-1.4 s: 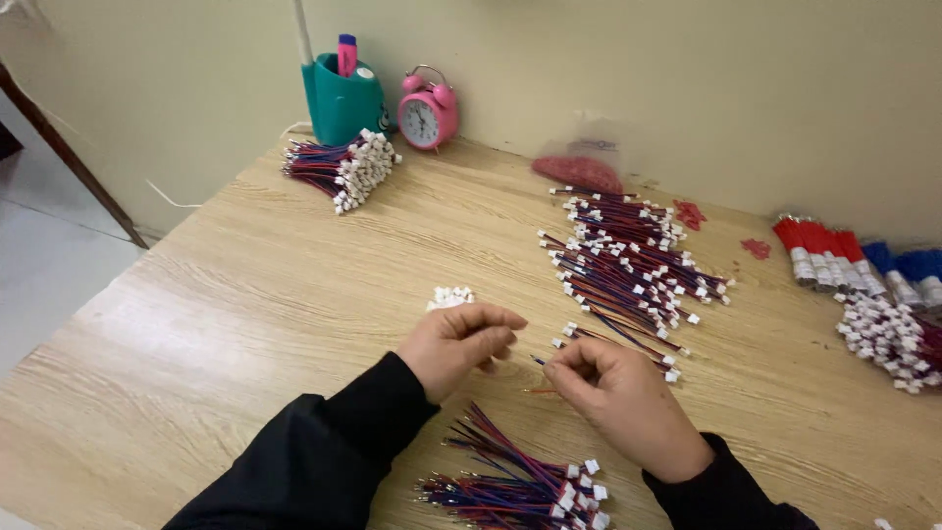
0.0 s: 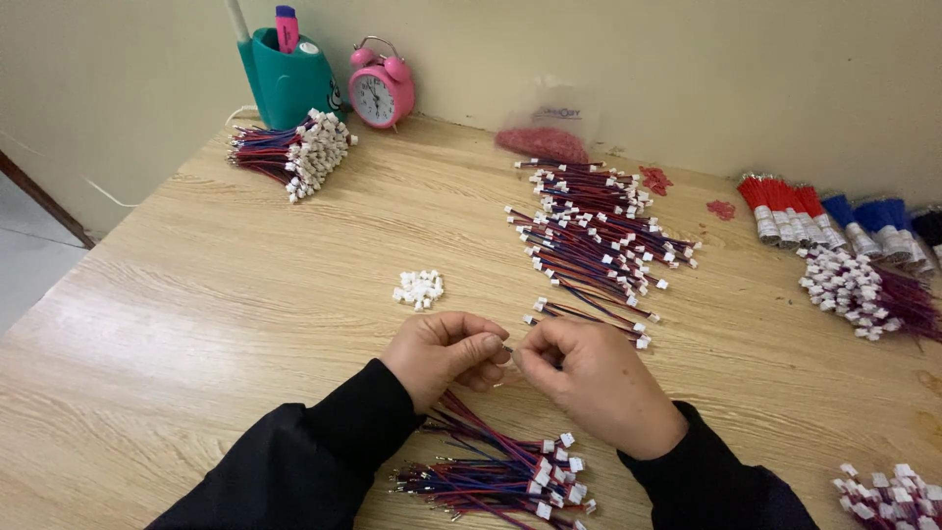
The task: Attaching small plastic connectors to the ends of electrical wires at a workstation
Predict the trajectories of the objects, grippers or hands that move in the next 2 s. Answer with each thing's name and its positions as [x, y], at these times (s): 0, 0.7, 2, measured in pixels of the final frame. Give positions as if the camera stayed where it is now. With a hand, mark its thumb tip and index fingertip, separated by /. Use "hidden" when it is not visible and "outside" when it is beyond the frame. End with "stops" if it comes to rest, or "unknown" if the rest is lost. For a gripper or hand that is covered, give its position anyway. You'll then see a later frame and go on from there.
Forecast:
red and blue wire pair: [518, 355] [512, 350] [501, 327]
left hand: [496, 341]/[501, 338] [496, 336]/[501, 338] [482, 320]/[488, 320]
right hand: [520, 357]/[530, 374] [514, 349]/[519, 365] [505, 352]/[494, 347]

